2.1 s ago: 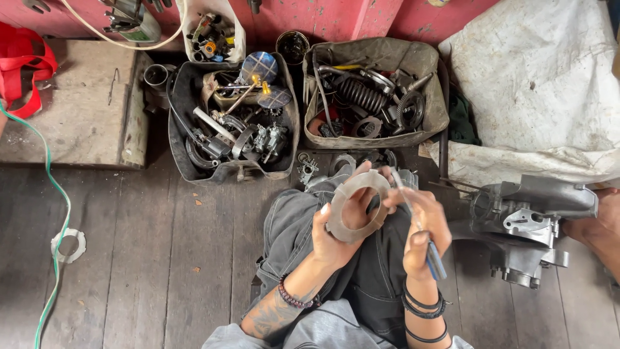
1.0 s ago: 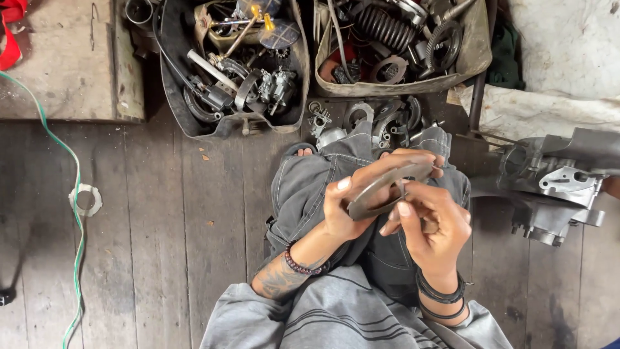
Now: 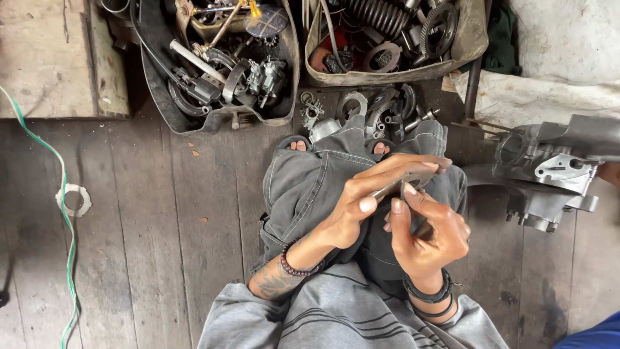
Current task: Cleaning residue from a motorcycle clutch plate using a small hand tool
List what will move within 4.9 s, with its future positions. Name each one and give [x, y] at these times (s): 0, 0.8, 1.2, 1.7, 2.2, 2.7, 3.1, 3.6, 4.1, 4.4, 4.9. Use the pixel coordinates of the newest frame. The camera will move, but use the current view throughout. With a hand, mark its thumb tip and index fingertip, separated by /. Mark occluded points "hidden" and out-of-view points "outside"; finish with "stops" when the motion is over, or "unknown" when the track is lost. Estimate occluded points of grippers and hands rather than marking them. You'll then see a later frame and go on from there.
left hand: [379, 205]/[436, 174] [372, 205]/[427, 170] [374, 210]/[428, 173] [372, 211]/[426, 167] [371, 210]/[421, 163] [368, 202]/[413, 157] [375, 208]/[421, 168] [366, 203]/[418, 163] [370, 205]/[419, 164] [372, 205]/[420, 164] [366, 209]/[419, 165]
right hand: [399, 199]/[406, 187] [400, 194]/[410, 189] [395, 202]/[404, 200] [396, 195]/[404, 189] [389, 200]/[395, 194] [388, 195]/[394, 187] [398, 190]/[402, 183] stops

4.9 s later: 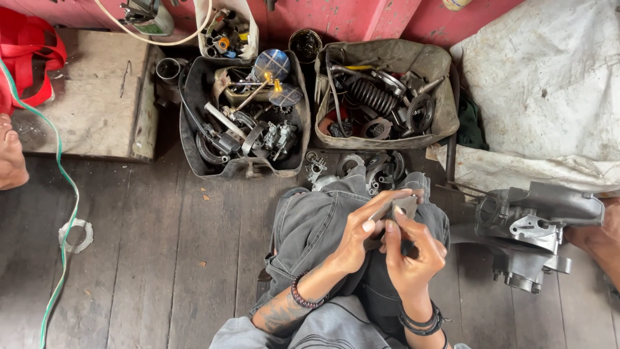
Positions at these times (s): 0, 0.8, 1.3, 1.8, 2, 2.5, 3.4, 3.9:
left hand: [371, 221]/[411, 195] [372, 226]/[407, 194] [368, 222]/[404, 188] [369, 225]/[405, 191] [368, 226]/[405, 190] [371, 226]/[405, 190] [382, 255]/[402, 183] [389, 256]/[405, 187]

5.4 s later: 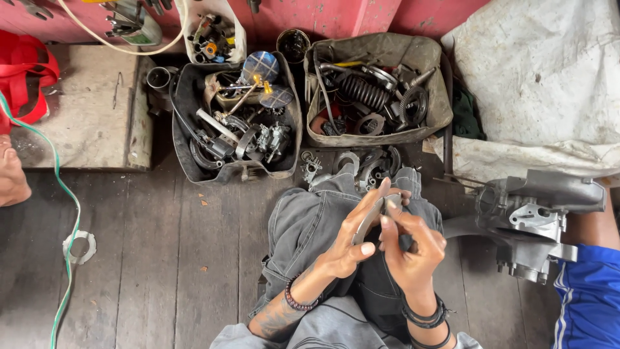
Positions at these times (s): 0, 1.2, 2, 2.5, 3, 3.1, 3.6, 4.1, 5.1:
blue-handled screwdriver: [399, 231] [415, 223] [437, 208] [445, 264] [417, 258] [394, 237] [434, 260] [439, 245] [442, 252]
left hand: [376, 247]/[393, 184] [350, 223]/[375, 169] [349, 218]/[373, 167] [342, 216]/[364, 162] [346, 218]/[366, 167] [346, 218]/[365, 168] [348, 220]/[372, 169] [345, 217]/[374, 170] [358, 229]/[387, 190]
right hand: [385, 220]/[388, 211] [429, 226]/[425, 223] [452, 215]/[426, 192] [472, 280]/[460, 262] [417, 259]/[412, 247] [397, 247]/[403, 240] [440, 270]/[430, 253] [435, 250]/[449, 242] [401, 223]/[395, 213]

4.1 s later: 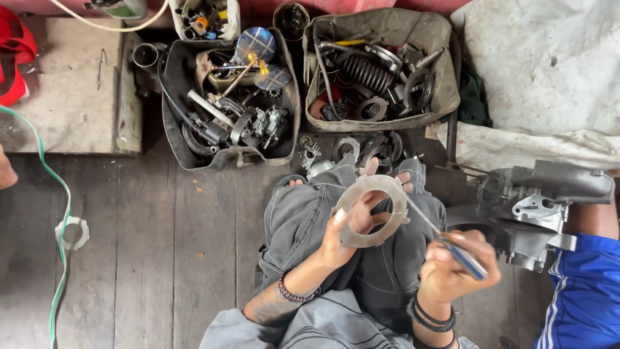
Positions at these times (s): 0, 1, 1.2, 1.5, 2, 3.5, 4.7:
notched metal clutch plate: [371, 211] [379, 219] [380, 220] [375, 218] [384, 212] stops
blue-handled screwdriver: [445, 239] [449, 251] [450, 249] [432, 247] [429, 248] [436, 252] [439, 255]
left hand: [346, 212]/[378, 159] [360, 224]/[392, 180] [362, 227]/[395, 186] [356, 228]/[396, 182] [364, 209]/[392, 179] [371, 211]/[396, 177] [358, 218]/[392, 186]
right hand: [440, 245]/[455, 236] [406, 219]/[400, 207] [412, 217]/[400, 209] [401, 213]/[393, 207] [398, 224]/[391, 212] [392, 210]/[395, 215] [397, 211]/[400, 216]

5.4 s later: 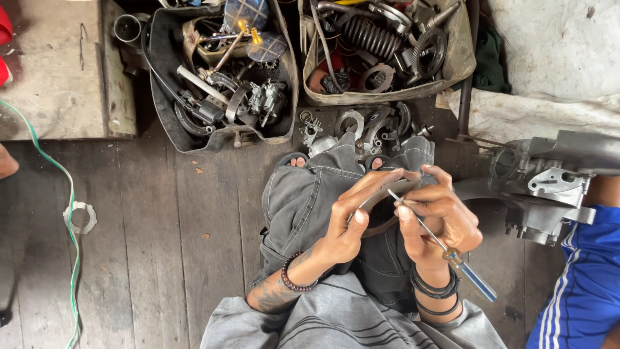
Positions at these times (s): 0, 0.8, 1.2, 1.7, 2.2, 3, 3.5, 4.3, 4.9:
notched metal clutch plate: [387, 204] [388, 204] [381, 195] [287, 185] [340, 183] [333, 185] [332, 178] [373, 182] [395, 197]
blue-handled screwdriver: [445, 248] [443, 212] [546, 194] [574, 191] [445, 166] [352, 148] stops
dark gray hand brush: hidden hidden hidden [403, 140] [403, 140] [403, 140] [400, 140] [532, 122] [445, 143]
left hand: [364, 209]/[404, 169] [368, 212]/[407, 168] [322, 196]/[371, 142] [248, 191]/[264, 133] [300, 186]/[329, 134] [286, 188]/[329, 146] [287, 181]/[325, 140] [334, 188]/[380, 129] [388, 242]/[407, 142]
right hand: [402, 201]/[405, 205] [408, 199]/[409, 203] [485, 215]/[493, 218] [550, 182]/[541, 174] [375, 164]/[378, 167] [357, 168]/[365, 168] [401, 157]/[404, 144] [511, 133]/[525, 122] [434, 194]/[431, 177]

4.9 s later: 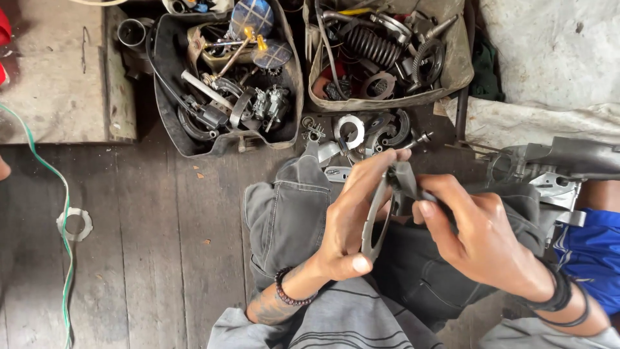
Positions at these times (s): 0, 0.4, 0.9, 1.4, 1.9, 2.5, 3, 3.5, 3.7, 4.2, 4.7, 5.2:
notched metal clutch plate: [381, 215] [386, 210] [385, 203] [395, 205] [371, 180] [360, 181] [356, 180] [362, 178] [365, 182] [375, 184] [393, 184] [396, 181]
dark gray hand brush: [418, 191] [409, 166] [399, 198] [426, 169] [404, 215] [394, 215] [399, 209] [435, 180] [436, 173] [442, 167] [483, 126] [458, 127]
left hand: [373, 264]/[394, 157] [386, 266]/[398, 169] [381, 241]/[397, 150] [399, 254]/[407, 159] [366, 221]/[362, 125] [357, 220]/[350, 128] [359, 218]/[343, 128] [332, 177]/[349, 122] [344, 192]/[361, 138] [361, 197]/[374, 147] [383, 211]/[408, 151] [391, 225]/[396, 168]
right hand: [423, 205]/[421, 188] [425, 204]/[418, 187] [415, 238]/[402, 217] [431, 210]/[426, 192] [417, 256]/[400, 233] [411, 254]/[397, 232] [407, 230]/[397, 212] [433, 194]/[428, 189] [411, 201]/[421, 187] [404, 209]/[417, 191] [432, 177]/[449, 176] [418, 186]/[424, 189]

